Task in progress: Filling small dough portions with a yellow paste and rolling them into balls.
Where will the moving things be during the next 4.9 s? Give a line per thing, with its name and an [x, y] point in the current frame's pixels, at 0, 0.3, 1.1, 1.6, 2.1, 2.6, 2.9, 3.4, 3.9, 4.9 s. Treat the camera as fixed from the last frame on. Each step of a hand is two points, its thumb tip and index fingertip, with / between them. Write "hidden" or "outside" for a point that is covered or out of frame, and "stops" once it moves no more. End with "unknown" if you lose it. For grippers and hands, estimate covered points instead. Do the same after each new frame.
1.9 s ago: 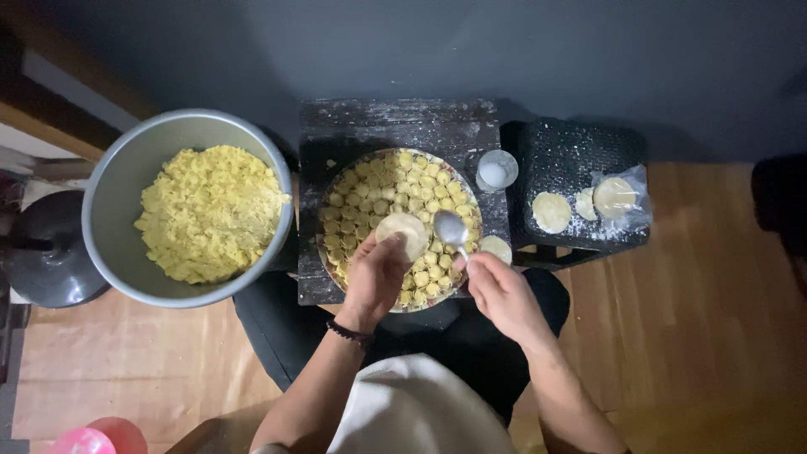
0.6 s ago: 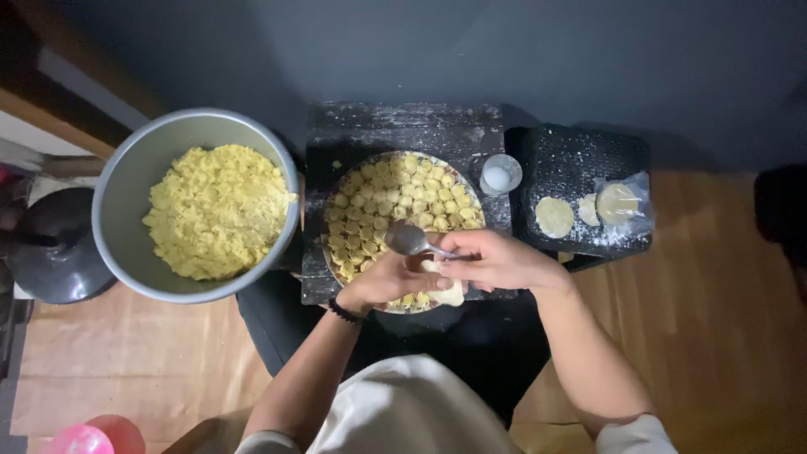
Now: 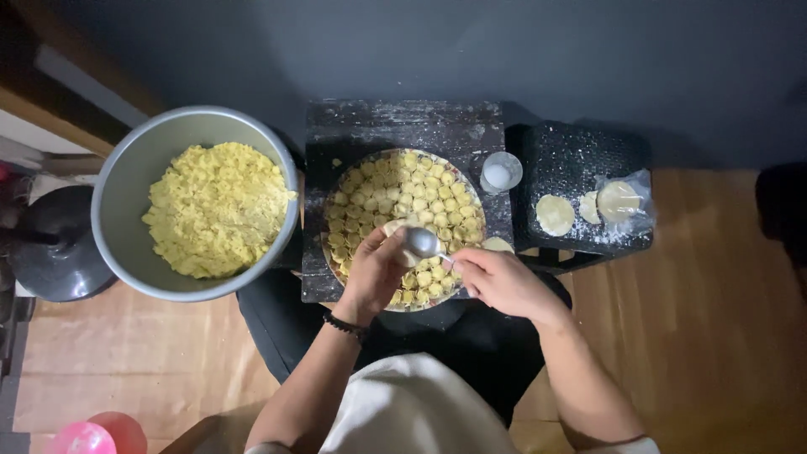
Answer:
metal spoon: [430, 247] [425, 243] [502, 183] hidden hidden hidden hidden hidden hidden hidden
round dough wrapper: [402, 241] [399, 238] [398, 240] [408, 243] [429, 242] [414, 264] [356, 254] [180, 212] [183, 222] [184, 219]
left hand: [402, 233]/[404, 229] [396, 226]/[397, 226] [393, 227]/[391, 226] [411, 228]/[406, 226] [422, 241]/[425, 235] [390, 240]/[428, 232] [366, 254]/[368, 242] [135, 205]/[166, 189] [139, 216]/[166, 197] [142, 214]/[169, 195]
right hand: [460, 267]/[450, 270] [453, 268]/[442, 267] [514, 206]/[513, 188] [452, 249]/[448, 227] [434, 244]/[436, 240] [418, 254]/[410, 246] [359, 245]/[358, 239] [288, 200]/[290, 196] [252, 240]/[256, 234] [273, 238]/[258, 226]

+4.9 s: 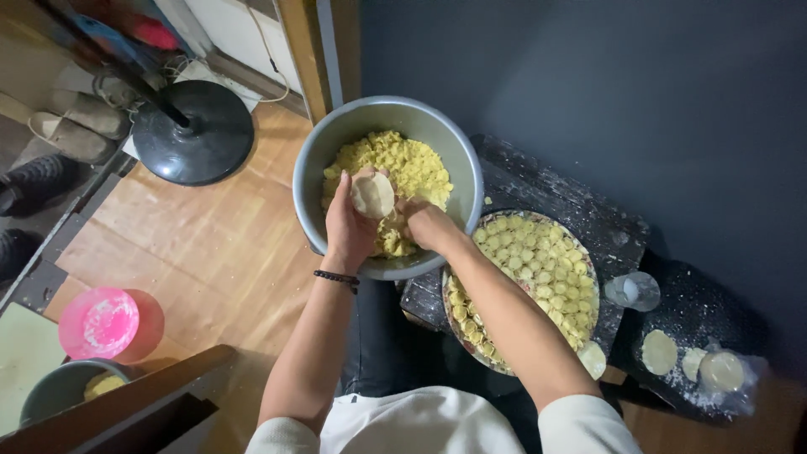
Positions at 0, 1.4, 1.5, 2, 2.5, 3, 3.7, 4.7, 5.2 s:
round dough wrapper: [372, 194] [373, 194] [372, 194] [372, 195] [385, 199] [474, 244] [513, 305] [438, 303] [464, 301]
small portion of yellow paste: hidden hidden hidden hidden [490, 223] [572, 312] hidden hidden hidden
left hand: [347, 174]/[371, 168] [349, 172]/[373, 167] [348, 173]/[372, 169] [350, 174]/[375, 170] [370, 176]/[385, 169] [470, 234]/[480, 218] [515, 283]/[520, 283] [437, 284]/[446, 280] [465, 284]/[471, 283]
right hand: [407, 238]/[399, 221] [403, 211]/[404, 205] [406, 207]/[400, 203] [426, 174]/[417, 206] [472, 228]/[461, 209] [556, 313]/[554, 295] [590, 324]/[577, 309] [469, 230]/[464, 227] [535, 267]/[528, 270]

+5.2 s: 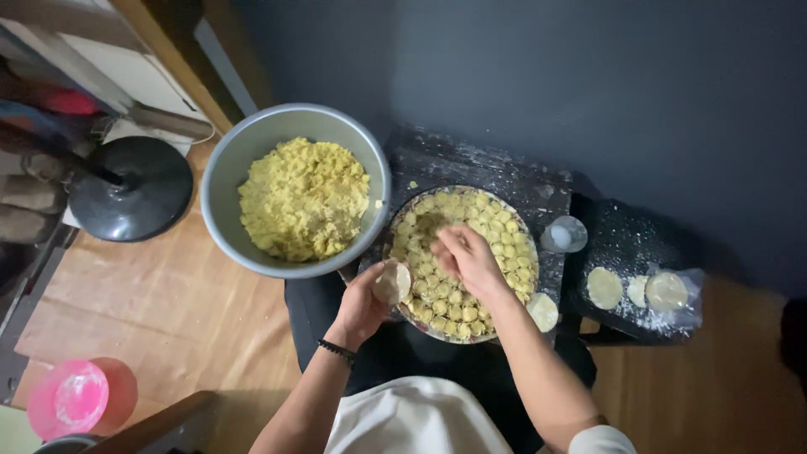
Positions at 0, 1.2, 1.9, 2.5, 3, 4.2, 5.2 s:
round dough wrapper: [392, 281] [378, 288] [397, 277] [445, 261] [449, 264] [454, 266] [460, 277]
small portion of yellow paste: hidden [377, 206] [459, 257] hidden hidden [445, 263] [454, 274]
left hand: [387, 265]/[396, 263] [370, 269]/[384, 272] [388, 255]/[397, 256] [439, 238]/[449, 243] [433, 234]/[461, 238] [461, 265]/[462, 241] [472, 282]/[467, 268]
right hand: [442, 232]/[438, 236] [373, 211]/[373, 205] [447, 264]/[440, 245] [493, 272]/[485, 274] [495, 280]/[486, 272] [484, 268]/[490, 251] [470, 276]/[471, 263]

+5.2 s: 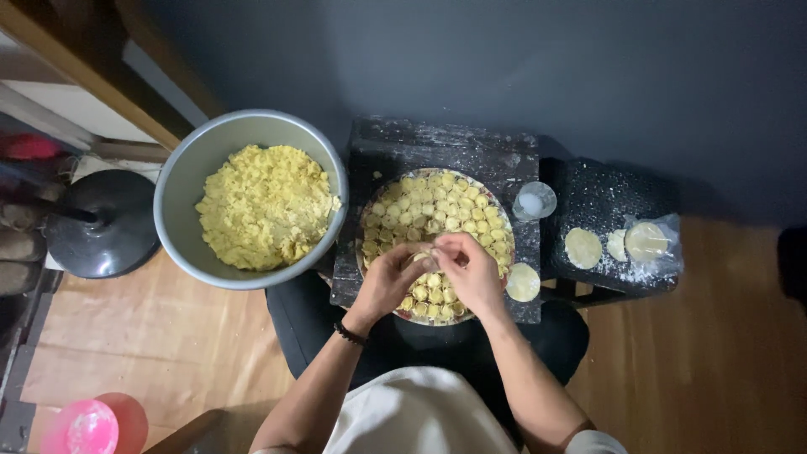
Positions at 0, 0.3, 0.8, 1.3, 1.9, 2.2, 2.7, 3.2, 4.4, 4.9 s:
round dough wrapper: [426, 260] [420, 255] [424, 263] [422, 257] [421, 263] [423, 262] [425, 263] [425, 268] [434, 264] [441, 271]
small portion of yellow paste: [420, 257] [415, 251] [420, 259] [418, 254] [417, 256] [421, 260] [423, 259] [424, 267] [434, 264] [441, 271]
left hand: [435, 263]/[431, 249] [424, 248]/[423, 240] [434, 266]/[431, 246] [428, 255]/[423, 240] [426, 255]/[424, 244] [433, 263]/[432, 254] [431, 265]/[430, 249] [434, 275]/[434, 255] [445, 281]/[438, 248] [464, 294]/[446, 252]
right hand: [438, 257]/[438, 244] [433, 258]/[436, 248] [435, 260]/[436, 249] [434, 260]/[434, 250] [443, 266]/[436, 252] [435, 268]/[432, 258] [449, 262]/[445, 248] [437, 269]/[435, 264] [446, 272]/[448, 260] [456, 271]/[457, 261]

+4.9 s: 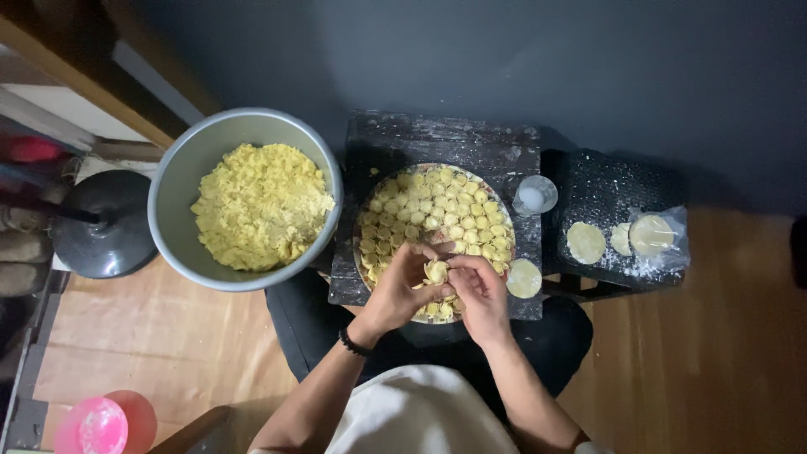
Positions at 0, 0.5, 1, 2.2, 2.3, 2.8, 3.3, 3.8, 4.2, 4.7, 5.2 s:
round dough wrapper: [435, 271] [438, 273] [433, 270] [423, 274] [421, 272] [423, 275] [456, 254] hidden hidden hidden hidden
small portion of yellow paste: [435, 271] [438, 273] [433, 270] [423, 274] [421, 272] [423, 275] [456, 254] hidden hidden hidden hidden
left hand: [458, 294]/[439, 252] [478, 289]/[472, 268] [471, 287]/[456, 275] [455, 276]/[445, 272] [453, 273]/[442, 269] [456, 279]/[443, 275] [390, 276]/[388, 258] [379, 291]/[373, 275] [383, 282]/[384, 284] [394, 283]/[396, 279] [357, 215]/[391, 199]
right hand: [451, 270]/[452, 260] [450, 280]/[444, 251] [447, 277]/[436, 249] [444, 269]/[435, 254] [447, 267]/[439, 261] [431, 280]/[430, 282] [447, 263]/[448, 246] [438, 245]/[436, 229] [437, 238]/[429, 218] [434, 235]/[427, 213] [382, 307]/[380, 264]

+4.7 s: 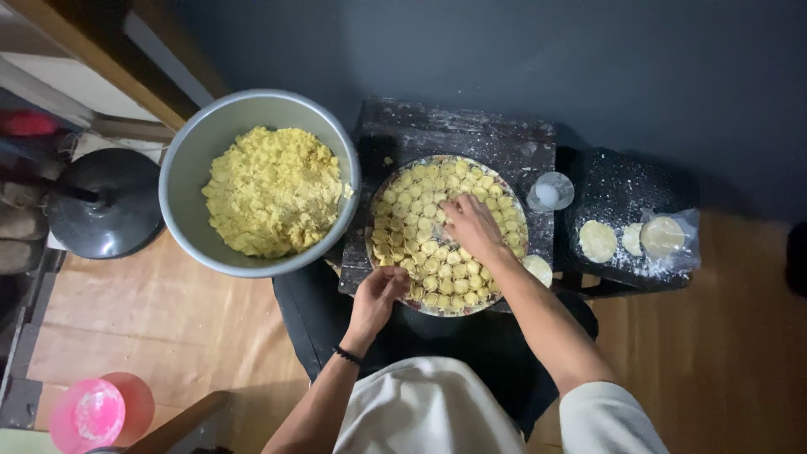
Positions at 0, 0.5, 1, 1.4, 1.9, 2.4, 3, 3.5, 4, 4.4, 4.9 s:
round dough wrapper: [537, 270] [537, 270] [537, 270] [537, 270] [537, 270] [535, 270] [534, 270] [553, 272] [522, 271] stops
left hand: [410, 276]/[410, 272] [381, 206]/[412, 191] [435, 216]/[433, 206] [503, 279]/[512, 240] [512, 287]/[520, 242] [440, 246]/[449, 250] [492, 301]/[493, 277] [489, 309]/[493, 293] [518, 261]/[516, 246] [515, 258]/[510, 247] [527, 277]/[524, 264]
right hand: [446, 228]/[441, 207] [405, 301]/[401, 257] [444, 268]/[443, 221] [509, 243]/[493, 222] [498, 240]/[491, 217] [523, 266]/[537, 250] [522, 277]/[525, 280] [560, 275]/[561, 274] [545, 266]/[541, 268] [538, 272]/[534, 269] [519, 273]/[517, 275]

